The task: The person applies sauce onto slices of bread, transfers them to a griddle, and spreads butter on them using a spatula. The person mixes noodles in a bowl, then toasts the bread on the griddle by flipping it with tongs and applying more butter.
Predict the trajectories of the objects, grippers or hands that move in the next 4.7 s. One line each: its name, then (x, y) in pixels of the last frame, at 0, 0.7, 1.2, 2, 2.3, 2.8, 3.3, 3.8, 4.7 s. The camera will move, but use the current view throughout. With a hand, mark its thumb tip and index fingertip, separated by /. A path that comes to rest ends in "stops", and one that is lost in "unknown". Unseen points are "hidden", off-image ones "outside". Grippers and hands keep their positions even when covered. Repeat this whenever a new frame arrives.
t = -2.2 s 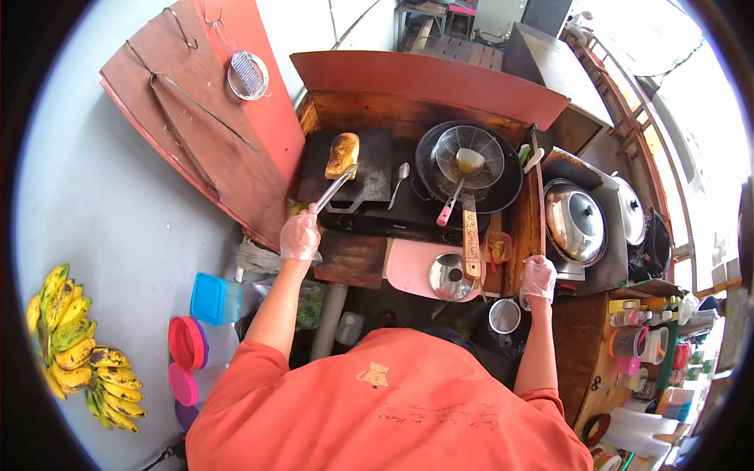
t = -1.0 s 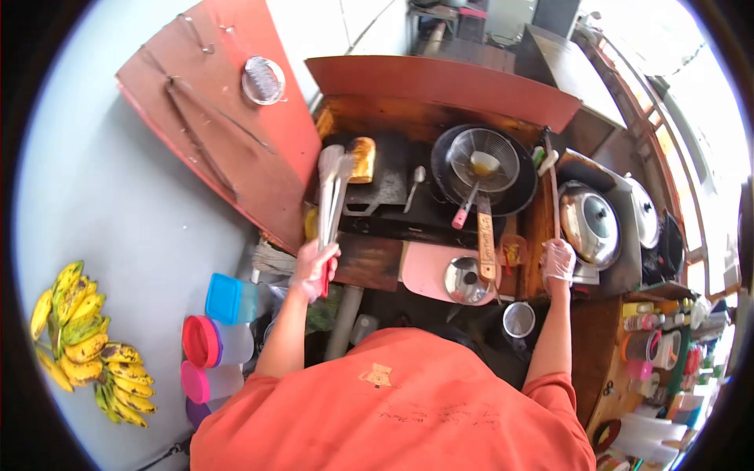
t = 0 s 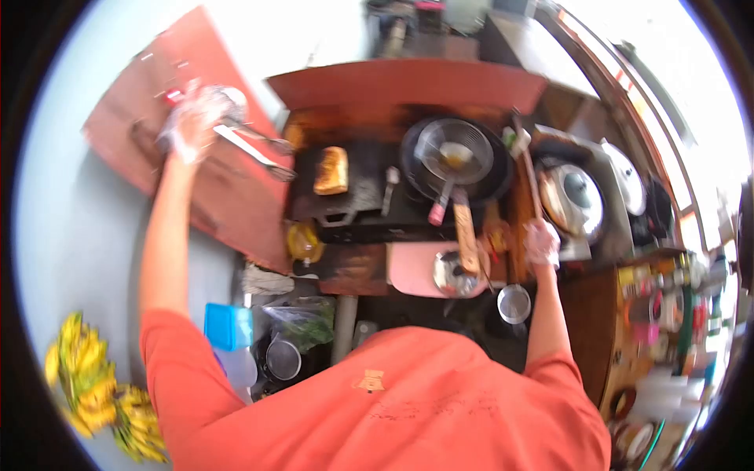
red-handled metal tongs: (230, 131) (210, 142) stops
white-handled knife: (509, 140) (509, 140) (509, 140) hidden hidden hidden hidden (570, 113) (373, 213)
left hand: (215, 113)/(221, 104) (429, 297)/(425, 298) (472, 308)/(463, 308) (517, 117)/(510, 118) (520, 118)/(512, 119) (506, 126)/(503, 125) (513, 125)/(508, 122) (552, 116)/(550, 110) (376, 275)/(352, 258)
right hand: (531, 226)/(532, 226) (536, 226)/(535, 227) (536, 228)/(536, 228) (537, 227)/(537, 229) (538, 228)/(537, 229) (539, 228)/(539, 228) (539, 228)/(539, 228) (546, 220)/(539, 225) (350, 261)/(345, 261)

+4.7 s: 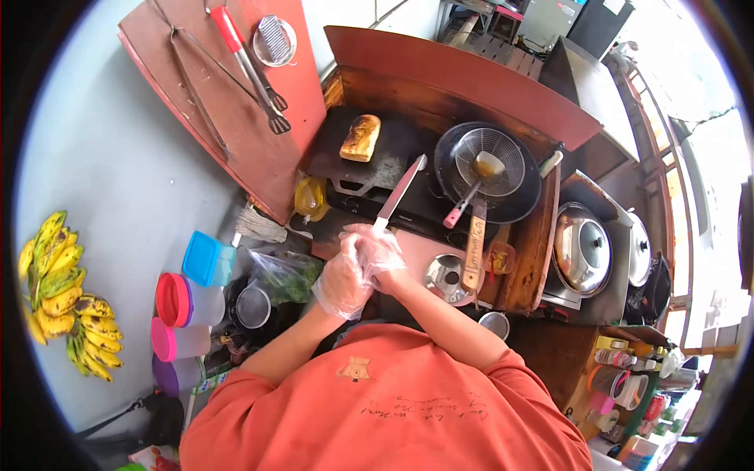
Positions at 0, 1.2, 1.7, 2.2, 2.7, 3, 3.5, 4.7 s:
white-handled knife: (395, 198) (321, 175) (338, 148) (328, 149) (333, 151) (325, 140) (338, 153) (335, 144)
left hand: (376, 261)/(358, 237) (318, 194)/(319, 189) (328, 165)/(332, 149) (321, 165)/(326, 154) (324, 162)/(326, 150) (322, 156)/(325, 151) (338, 177)/(343, 170) (329, 162)/(328, 151)
right hand: (354, 238)/(348, 235) (399, 255)/(392, 262) (410, 276)/(405, 282) (421, 293)/(416, 297) (423, 297)/(419, 300) (426, 297)/(420, 300) (438, 303)/(427, 312) (407, 241)/(390, 242)

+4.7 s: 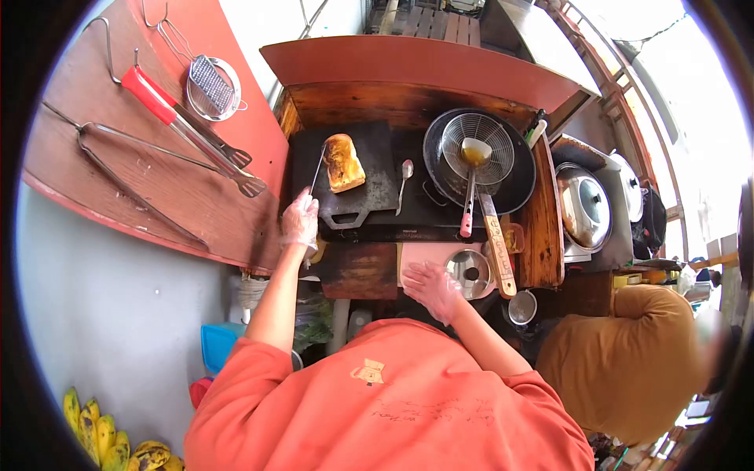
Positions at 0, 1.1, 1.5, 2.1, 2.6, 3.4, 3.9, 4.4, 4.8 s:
right hand: (428, 262)/(409, 266) (496, 309)/(479, 308) (492, 319)/(480, 323) (639, 228)/(638, 228) (602, 247)/(597, 252) (635, 229)/(636, 232) (615, 232)/(614, 230) (583, 251)/(587, 249) (579, 264)/(583, 261)

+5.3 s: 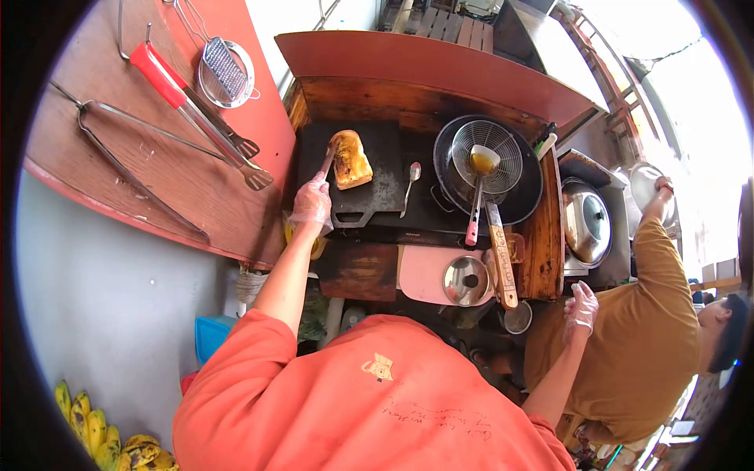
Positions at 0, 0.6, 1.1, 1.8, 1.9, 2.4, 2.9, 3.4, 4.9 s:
white-handled knife: (324, 171) (326, 179) (331, 183) (325, 177) (325, 174) (334, 175) (307, 164) (296, 167) (411, 267)
left hand: (324, 184)/(320, 174) (321, 198)/(319, 187) (320, 199)/(318, 188) (319, 191)/(317, 181) (321, 190)/(319, 180) (327, 183)/(324, 175) (311, 172)/(308, 172) (300, 178)/(298, 177) (400, 266)/(398, 265)
right hand: (576, 285)/(579, 282) (574, 284)/(577, 282) (573, 283)/(576, 281) (570, 288)/(574, 286) (569, 288)/(572, 285) (566, 290)/(568, 288) (565, 288)/(567, 287) (571, 283)/(572, 281) (566, 269)/(573, 263)

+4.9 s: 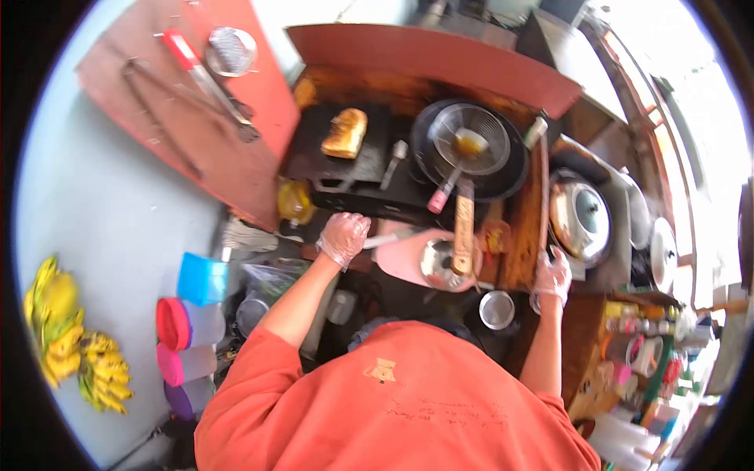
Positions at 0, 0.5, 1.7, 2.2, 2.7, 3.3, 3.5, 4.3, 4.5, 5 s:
red-handled metal tongs: (210, 85) (216, 85) (294, 199) (326, 163) (310, 182) (298, 198) (309, 183) (315, 160) (313, 164) (312, 175)
toasted bread sandwich: (345, 133) (345, 133) (345, 133) (343, 128) (330, 132) (330, 130) (330, 130) (326, 117) stops
left hand: (362, 224)/(361, 224) (188, 63)/(188, 62) (286, 210)/(289, 216) (321, 173)/(323, 176) (293, 200)/(293, 199) (284, 205)/(289, 208) (296, 189)/(302, 193) (300, 174)/(293, 161) (299, 177)/(292, 165) (300, 193)/(292, 184)
right hand: (544, 253)/(555, 250) (542, 244)/(551, 241) (538, 237)/(545, 238) stops

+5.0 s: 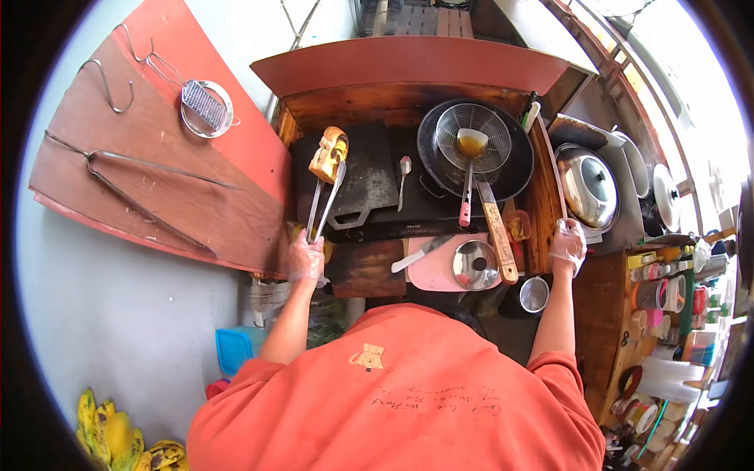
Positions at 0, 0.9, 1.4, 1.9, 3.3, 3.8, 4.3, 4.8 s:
red-handled metal tongs: (320, 212) (298, 203) (323, 228) (326, 231) (326, 252) (337, 249) (343, 206) (333, 218)
toasted bread sandwich: (329, 154) (351, 160) (333, 157) (333, 157) (333, 157) (333, 157) (330, 159) (334, 166)
left hand: (321, 239)/(309, 231) (283, 222)/(280, 211) (305, 252)/(305, 243) (323, 259)/(322, 260) (321, 276)/(331, 276) (333, 270)/(344, 271) (341, 217)/(352, 219) (325, 230)/(348, 223)
right hand: (564, 221)/(567, 224) (564, 220)/(567, 222) (562, 221)/(566, 223) (563, 220)/(567, 223) (359, 245)/(366, 233) (353, 254)/(361, 254) (403, 294)/(397, 292) (414, 303)/(410, 297)

